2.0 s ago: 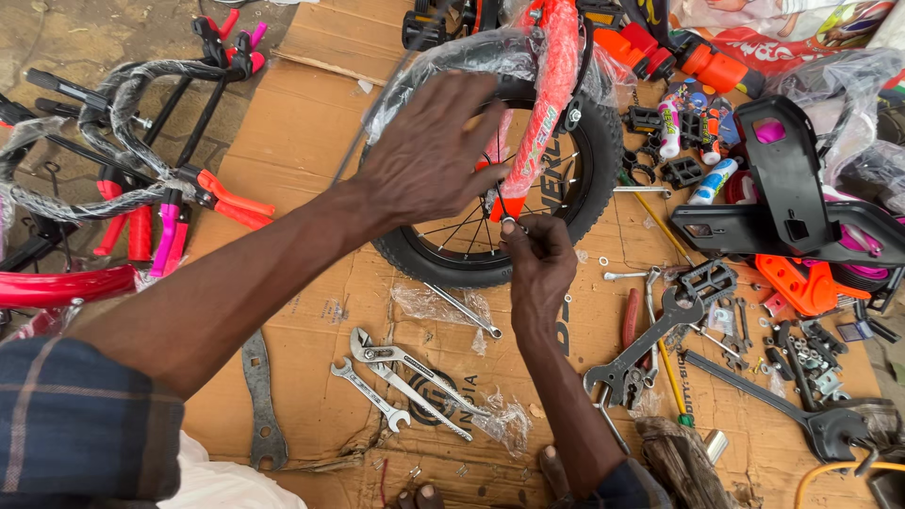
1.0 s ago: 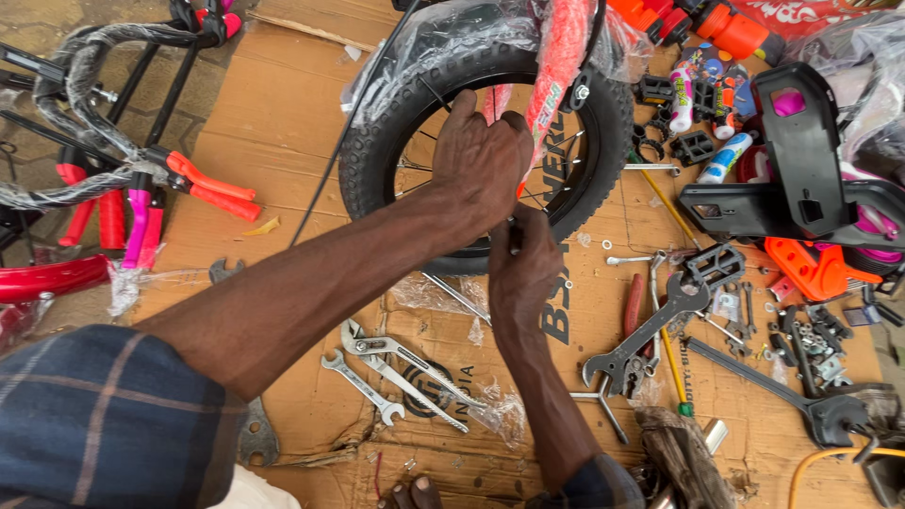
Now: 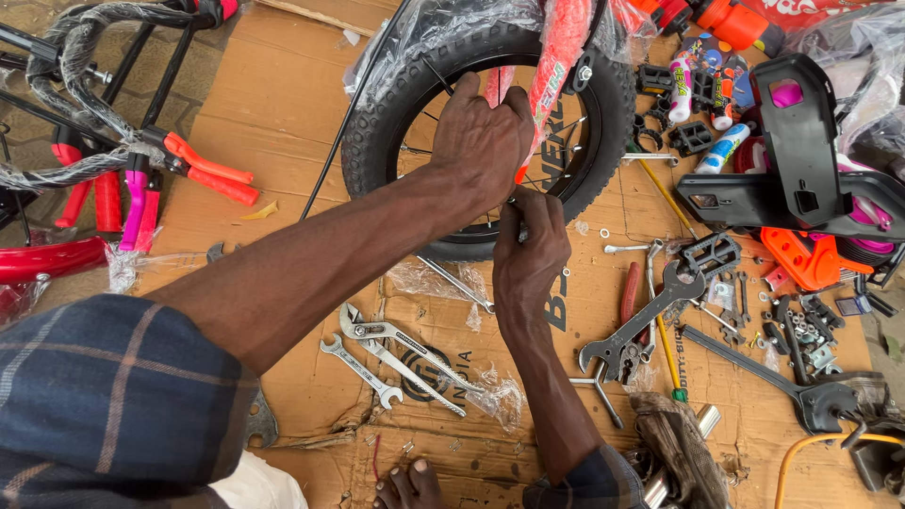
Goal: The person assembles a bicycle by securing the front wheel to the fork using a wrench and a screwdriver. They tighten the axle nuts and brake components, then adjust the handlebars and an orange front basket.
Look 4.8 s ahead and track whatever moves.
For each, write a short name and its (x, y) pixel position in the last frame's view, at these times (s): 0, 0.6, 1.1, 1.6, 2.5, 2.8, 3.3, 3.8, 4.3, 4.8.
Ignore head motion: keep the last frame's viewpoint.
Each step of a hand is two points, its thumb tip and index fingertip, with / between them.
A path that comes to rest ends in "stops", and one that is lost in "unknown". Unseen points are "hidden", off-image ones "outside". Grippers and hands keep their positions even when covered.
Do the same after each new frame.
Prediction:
orange child's bicycle: (540, 78) (539, 79) (539, 77) (538, 79) (540, 77) (540, 79) (540, 76) (540, 60) (537, 43) (549, 50)
left hand: (491, 160)/(499, 109) (490, 163)/(498, 111) (492, 164)/(500, 112) (497, 182)/(500, 105) (499, 164)/(500, 117) (493, 155)/(504, 105) (490, 150)/(502, 103) (501, 155)/(502, 115) (491, 175)/(495, 113) (489, 53)/outside
right hand: (508, 205)/(513, 197) (499, 204)/(516, 205) (506, 206)/(511, 201) (507, 194)/(515, 220) (512, 195)/(510, 224) (477, 225)/(497, 238) (467, 236)/(494, 235) (507, 199)/(514, 205) (494, 199)/(511, 208) (494, 194)/(516, 203)

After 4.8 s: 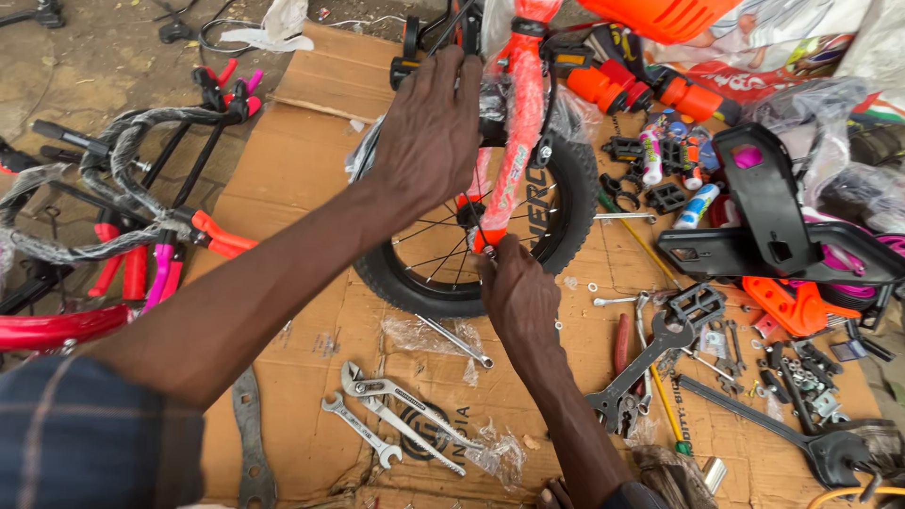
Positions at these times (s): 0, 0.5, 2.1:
left hand: (462, 143)/(470, 76) (482, 148)/(475, 89) (503, 152)/(489, 82)
right hand: (475, 255)/(497, 262) (476, 249)/(489, 277) (603, 237)/(606, 225)

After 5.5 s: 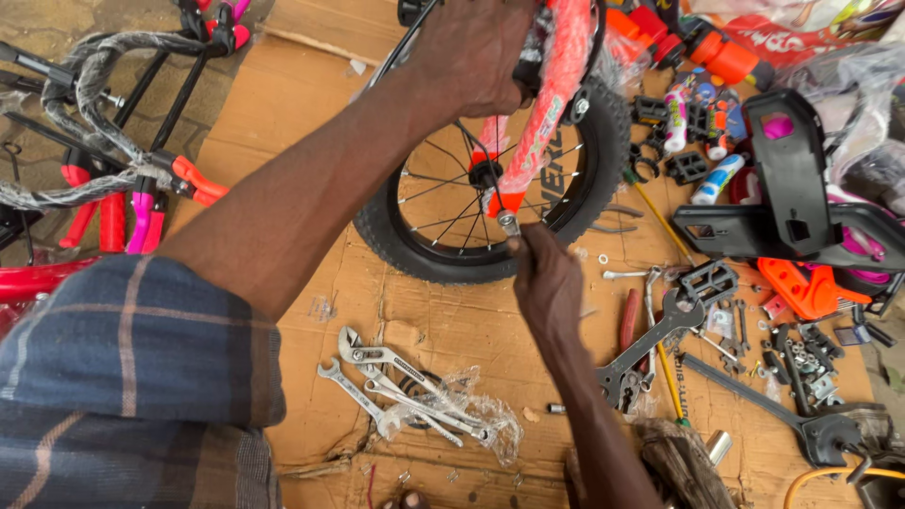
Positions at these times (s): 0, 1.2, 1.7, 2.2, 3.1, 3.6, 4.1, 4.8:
silver socket-head wrench: (534, 254) (457, 279) (489, 279) (412, 224) (527, 240) (530, 245) (599, 198) (533, 289)
left hand: (511, 87)/outside (499, 90)/(508, 21) (499, 88)/(511, 14) (530, 45)/(503, 22) (465, 86)/(430, 50) (470, 84)/(433, 47) (469, 87)/(433, 46) (473, 85)/(437, 39)
right hand: (515, 241)/(518, 239) (506, 237)/(493, 237) (510, 241)/(492, 254) (383, 266)/(394, 227) (538, 246)/(534, 238) (535, 252)/(540, 262) (565, 220)/(594, 186) (523, 263)/(517, 260)

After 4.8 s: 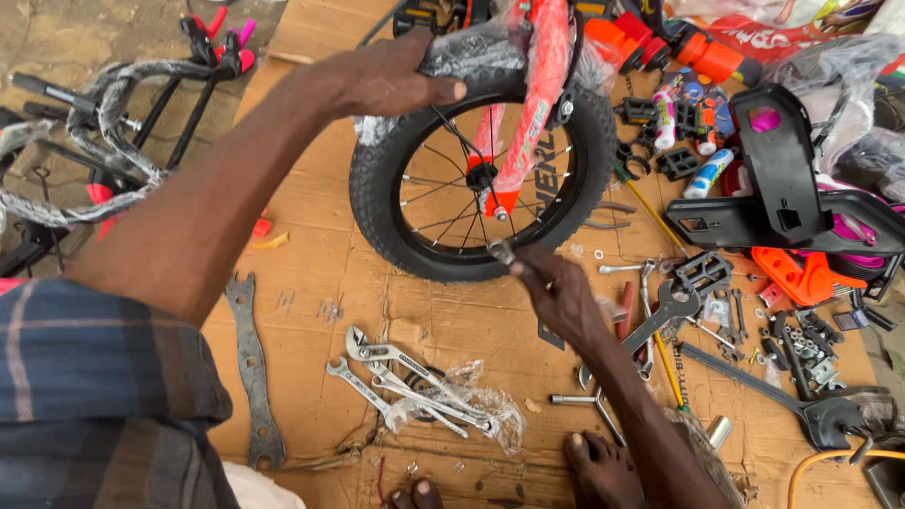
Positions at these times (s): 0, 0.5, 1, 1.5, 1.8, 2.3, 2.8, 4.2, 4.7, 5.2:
orange child's bicycle: (526, 99) (517, 98) (529, 100) (531, 96) (532, 94) (543, 93) (525, 96) (441, 118) (461, 129) (506, 69)
silver socket-head wrench: (526, 286) (602, 167) (503, 249) (613, 191) (613, 179) (542, 240) (642, 187) (473, 300) (490, 291) (521, 292)
left hand: (457, 94)/(423, 52) (426, 125)/(399, 61) (433, 126)/(409, 69) (436, 124)/(408, 65) (435, 124)/(408, 66) (438, 118)/(419, 63) (439, 130)/(410, 53) (409, 103)/(427, 118) (370, 106)/(397, 129) (410, 41)/(461, 59)
right hand: (514, 260)/(510, 258) (534, 219)/(527, 216) (511, 234)/(495, 253) (537, 227)/(539, 229) (526, 215)/(531, 216) (525, 219)/(533, 233) (630, 186)/(629, 181) (433, 268)/(459, 251) (473, 267)/(458, 261) (508, 219)/(488, 222)

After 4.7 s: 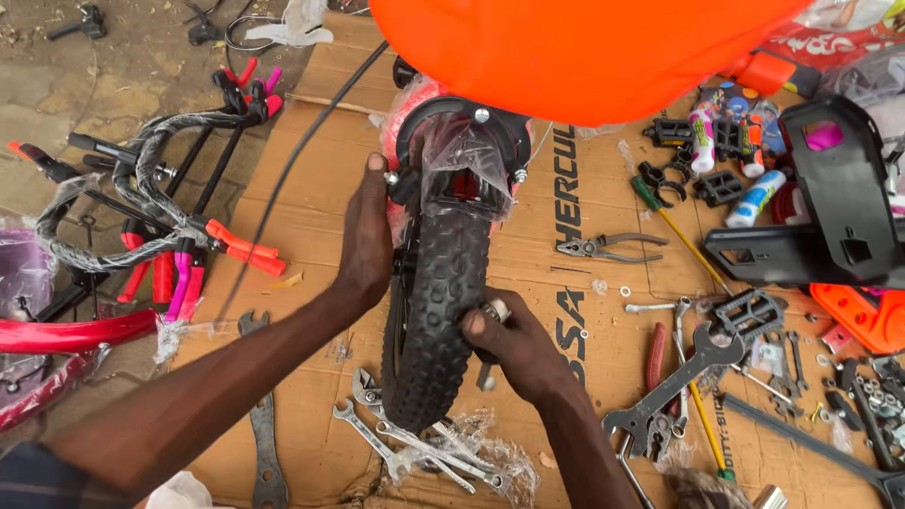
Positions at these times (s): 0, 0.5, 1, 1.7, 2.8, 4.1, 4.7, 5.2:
orange child's bicycle: (460, 177) (492, 122) (511, 163) (501, 156) (507, 167) (506, 164) (520, 169) (518, 165)
silver socket-head wrench: (491, 339) (505, 350) (523, 350) (586, 109) (564, 316) (642, 248) (622, 107) (634, 148)
left hand: (369, 161)/(402, 178) (401, 101)/(461, 108) (428, 105)/(464, 121) (448, 75)/(486, 102) (475, 167)/(481, 155) (480, 187)/(478, 144) (471, 82)/(495, 97) (451, 99)/(479, 109)
right hand: (469, 316)/(463, 305) (482, 278)/(479, 273) (541, 272)/(515, 282) (588, 103)/(545, 95) (570, 295)/(559, 282) (618, 217)/(595, 228) (586, 114)/(567, 102) (606, 147)/(597, 155)

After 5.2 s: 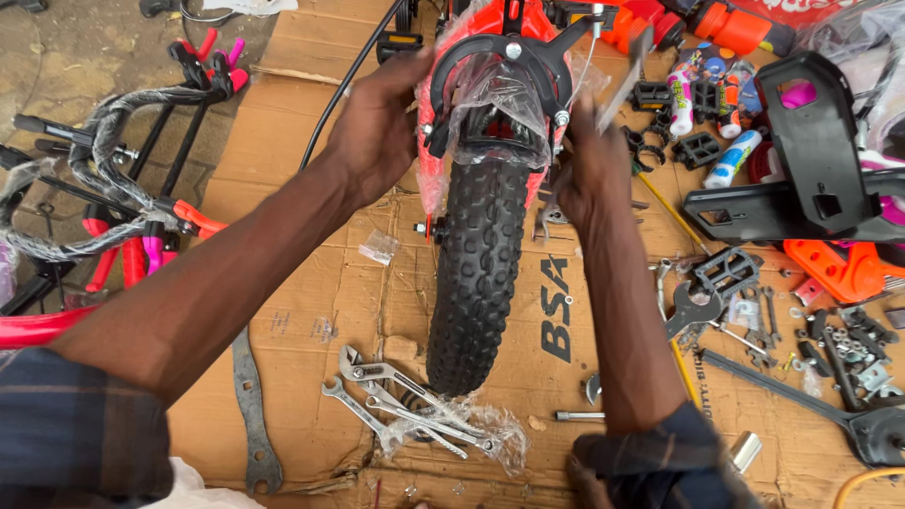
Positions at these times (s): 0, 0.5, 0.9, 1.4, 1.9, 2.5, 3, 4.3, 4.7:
orange child's bicycle: (492, 130) (486, 132) (495, 124) (490, 133) (489, 131) (500, 129) (534, 114) (508, 137) (508, 137)
silver socket-head wrench: (611, 110) (559, 272) (531, 269) (617, 140) (629, 196) (643, 263) (599, 264) hidden (574, 273)
left hand: (416, 58)/(448, 70) (464, 142)/(461, 123) (465, 146)/(461, 120) (437, 159)/(451, 94) (438, 28)/(473, 55) (424, 60)/(464, 92) (452, 51)/(485, 93) (448, 32)/(466, 54) (440, 158)/(457, 116)
right hand: (582, 111)/(573, 120) (574, 271)/(556, 269) (534, 282)/(511, 302) (616, 127)/(580, 132) (554, 65)/(529, 61) (663, 252)/(641, 257) (618, 268)/(589, 279) (581, 56)/(551, 54) (578, 228)/(585, 203)

